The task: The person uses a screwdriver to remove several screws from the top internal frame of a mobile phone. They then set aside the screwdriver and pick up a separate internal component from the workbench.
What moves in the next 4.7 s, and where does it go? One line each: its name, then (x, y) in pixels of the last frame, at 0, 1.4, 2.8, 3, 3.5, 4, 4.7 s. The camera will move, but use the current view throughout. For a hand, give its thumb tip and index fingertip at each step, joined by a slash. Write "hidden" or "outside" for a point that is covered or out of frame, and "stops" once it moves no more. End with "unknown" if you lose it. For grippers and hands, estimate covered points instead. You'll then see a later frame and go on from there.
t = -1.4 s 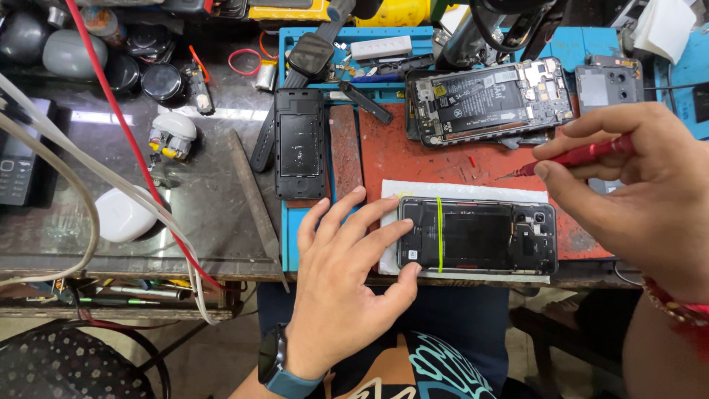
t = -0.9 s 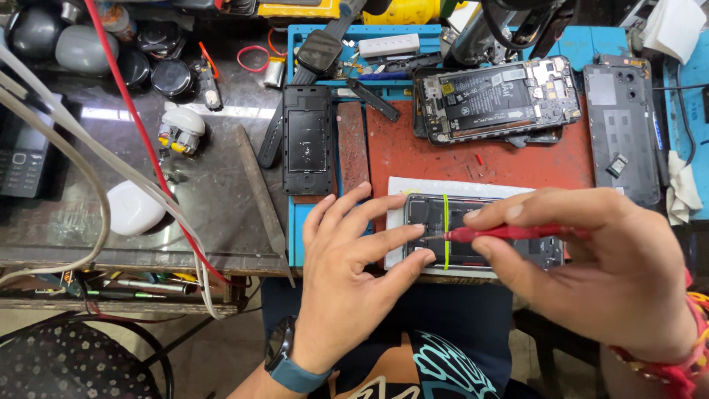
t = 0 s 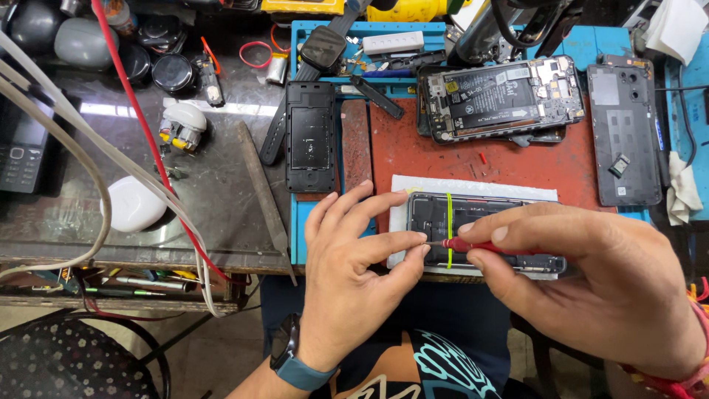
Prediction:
red precision screwdriver: (496, 246) (447, 242) (464, 236) (505, 204) (559, 158) (559, 171) (504, 232)
left hand: (420, 255)/(420, 240) (425, 272)/(409, 199) (425, 272)/(411, 209) (425, 273)/(411, 210) (424, 274)/(411, 210) (424, 259)/(415, 210) (416, 250)/(418, 232)
right hand: (481, 256)/(506, 225) (462, 269)/(463, 237) (456, 263)/(456, 224) (491, 214)/(503, 178) (539, 159)/(559, 134) (532, 177)/(560, 142) (483, 244)/(505, 211)

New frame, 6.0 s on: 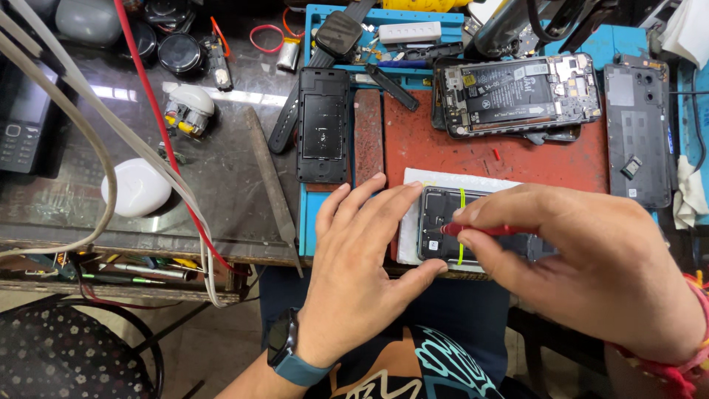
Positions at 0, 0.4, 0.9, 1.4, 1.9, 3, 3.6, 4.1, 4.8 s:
red precision screwdriver: (482, 229) (472, 228) (469, 229) (467, 229) (502, 216) (584, 182) (680, 174) outside outside
left hand: (439, 267)/(416, 186) (439, 266)/(415, 185) (438, 268)/(416, 189) (439, 267)/(419, 193) (440, 267)/(429, 218) (436, 279)/(433, 236) (439, 274)/(429, 232) (444, 264)/(431, 223) (445, 267)/(435, 223)
right hand: (467, 245)/(482, 214) (457, 257)/(455, 218) (460, 259)/(459, 213) (464, 267)/(457, 213) (494, 231)/(483, 200) (556, 178)/(582, 146) (697, 169)/(681, 167) outside outside/(703, 163)

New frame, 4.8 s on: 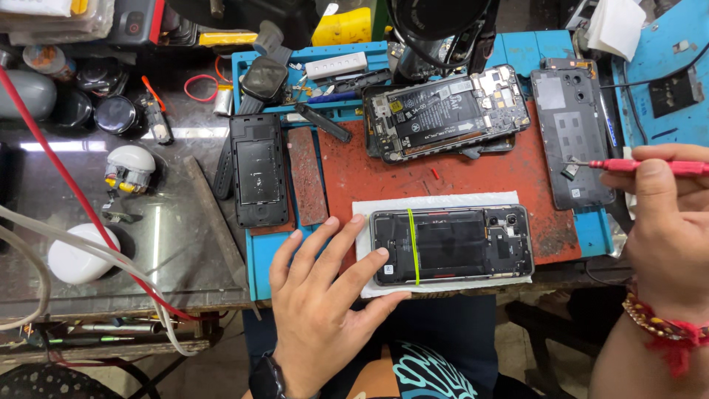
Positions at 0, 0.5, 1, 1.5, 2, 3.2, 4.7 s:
red precision screwdriver: (654, 166) (651, 167) (604, 152) (569, 134) (562, 115) (599, 160) (469, 270)
left hand: (399, 292)/(381, 252) (400, 294)/(381, 251) (400, 294)/(381, 251) (398, 294)/(379, 251) (398, 294)/(379, 251) (396, 296)/(379, 252) (386, 300)/(384, 281)
right hand: (651, 157)/(640, 156) (645, 161)/(636, 159) (581, 156)/(587, 140) (546, 131)/(562, 142) (538, 128)/(564, 139) (606, 142)/(597, 145) (478, 260)/(473, 246)

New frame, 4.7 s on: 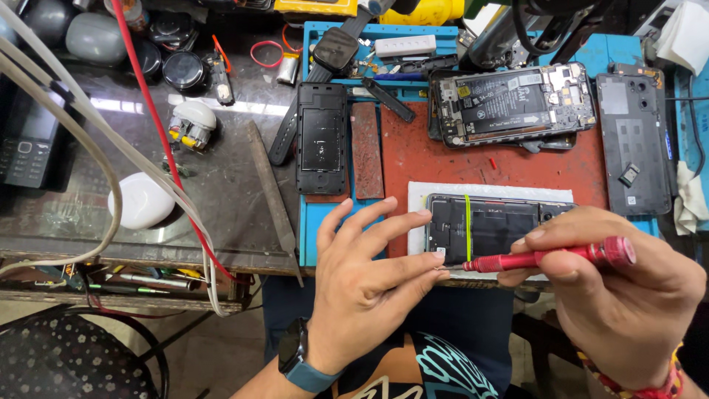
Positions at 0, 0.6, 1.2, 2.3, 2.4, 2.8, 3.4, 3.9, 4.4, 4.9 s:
red precision screwdriver: (537, 258) (541, 264) (538, 266) (494, 285) (483, 266) (460, 266) (473, 275) (477, 273) outside (708, 190)
left hand: (438, 281)/(439, 261) (440, 280)/(438, 262) (447, 282)/(426, 220) (442, 274)/(426, 225) stops
right hand: (552, 248)/(540, 236) (548, 255)/(546, 245) (530, 261)/(539, 245) (471, 299)/(478, 260) (474, 287)/(491, 261) (471, 298)/(475, 261) (467, 308)/(471, 264) (468, 299)/(473, 257) (708, 184)/(704, 183) (696, 184)/(694, 182)

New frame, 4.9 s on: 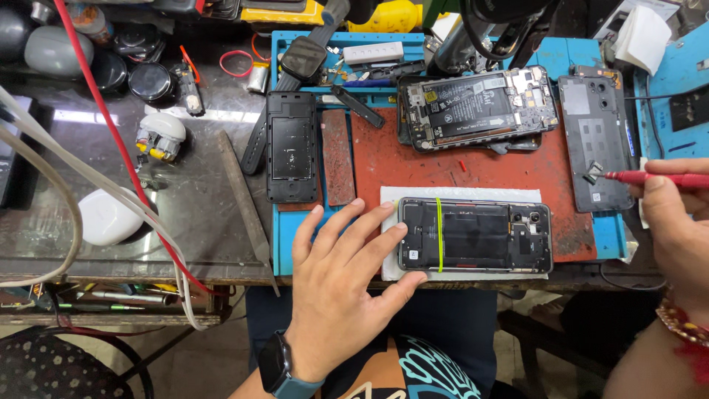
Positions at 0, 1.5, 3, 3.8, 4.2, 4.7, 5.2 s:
red precision screwdriver: (665, 180) (680, 225) (622, 171) (501, 245) (488, 258) (478, 264) (482, 270)
left hand: (418, 276)/(399, 231) (419, 276)/(397, 229) (416, 276)/(397, 229) (411, 270)/(404, 242) (411, 271)/(406, 255) (409, 270)/(404, 251) (414, 279)/(400, 237)
right hand: (653, 175)/(652, 172) (682, 175)/(660, 179) (639, 171)/(626, 167) (529, 247)/(509, 233) (501, 262)/(491, 239) (478, 275)/(481, 245) (469, 279)/(482, 255)

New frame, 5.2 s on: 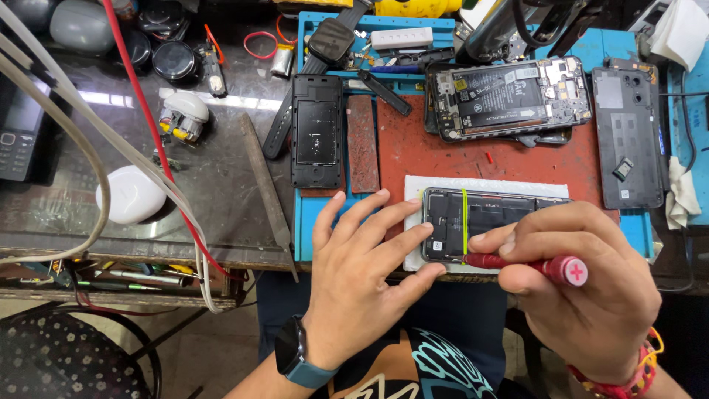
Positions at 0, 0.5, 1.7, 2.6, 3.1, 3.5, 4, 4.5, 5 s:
red precision screwdriver: (515, 264) (509, 266) (495, 263) (496, 257) (666, 167) (654, 168) (660, 178) (533, 254) (523, 259)
left hand: (437, 271)/(425, 228) (438, 271)/(426, 228) (437, 270)/(426, 227) (437, 268)/(426, 225) (436, 265)/(425, 226) (437, 267)/(427, 228) (441, 270)/(427, 226) (440, 265)/(433, 235) (435, 262)/(432, 248)
right hand: (502, 272)/(515, 248) (486, 274)/(500, 249) (485, 287)/(489, 237) (485, 283)/(498, 246) (645, 167)/(688, 140) (636, 167)/(679, 141) (639, 179)/(670, 148) (523, 263)/(564, 228) (504, 269)/(535, 235)

